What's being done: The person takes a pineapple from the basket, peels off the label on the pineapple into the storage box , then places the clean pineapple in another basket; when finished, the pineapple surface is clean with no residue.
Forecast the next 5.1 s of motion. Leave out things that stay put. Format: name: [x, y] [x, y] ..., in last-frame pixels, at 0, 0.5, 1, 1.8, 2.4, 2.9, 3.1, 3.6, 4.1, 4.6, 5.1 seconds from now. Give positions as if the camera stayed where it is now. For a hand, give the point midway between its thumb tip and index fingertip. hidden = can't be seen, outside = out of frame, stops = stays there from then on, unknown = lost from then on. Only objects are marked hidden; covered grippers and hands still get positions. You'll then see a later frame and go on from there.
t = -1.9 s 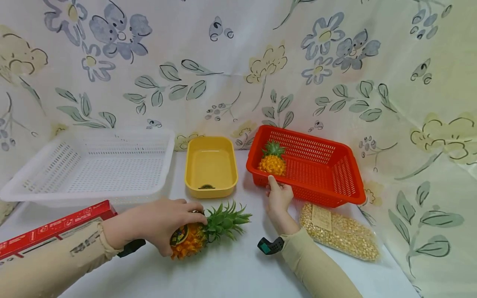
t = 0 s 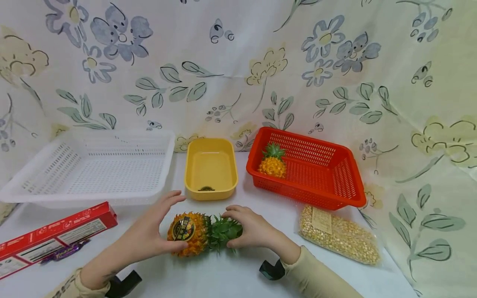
large pineapple: [203, 233] [202, 233] [204, 222] [206, 212] [207, 212] [203, 215] [203, 216] [191, 215] [205, 212] stops
round black and gold label with white back: [183, 228] [183, 228] [186, 216] [189, 205] [191, 204] [188, 204] [188, 203] [186, 203] [194, 182] [210, 144] [214, 155]
left hand: [188, 221] [185, 235] [186, 224] [187, 215] stops
right hand: [223, 232] [223, 231] [225, 220] [225, 213] [206, 191] [191, 198] [189, 197] [186, 208] [198, 185] [214, 147] [219, 163]

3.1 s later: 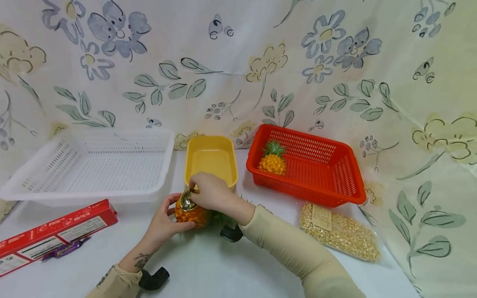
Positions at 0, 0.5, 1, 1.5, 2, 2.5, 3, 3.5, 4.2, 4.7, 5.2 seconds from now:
large pineapple: [203, 214] [190, 212] [205, 210] [206, 209] [206, 209] [206, 210] [200, 211] [196, 211] [195, 213] stops
round black and gold label with white back: [188, 200] [186, 201] [193, 180] [209, 141] [214, 153] [222, 173] stops
left hand: [187, 209] [186, 209] [187, 209] [187, 209] [187, 209] [187, 210] [187, 210] [184, 208] [140, 199] [137, 194] [137, 195]
right hand: [189, 194] [186, 206] [198, 183] [214, 145] [218, 161] [216, 160] [191, 195] [189, 211] [188, 212] [180, 215] [180, 219]

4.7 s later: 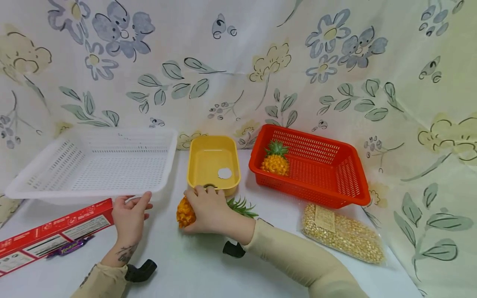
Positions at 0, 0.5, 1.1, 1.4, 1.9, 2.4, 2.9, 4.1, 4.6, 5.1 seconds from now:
large pineapple: [198, 213] [198, 215] [217, 230] [229, 233] [236, 233] [232, 231] [237, 230] [290, 147] [313, 152] [313, 156]
right hand: [182, 214] [183, 219] [202, 242] [224, 248] [231, 253] [220, 233] [229, 239] [291, 154] [311, 157] [310, 160]

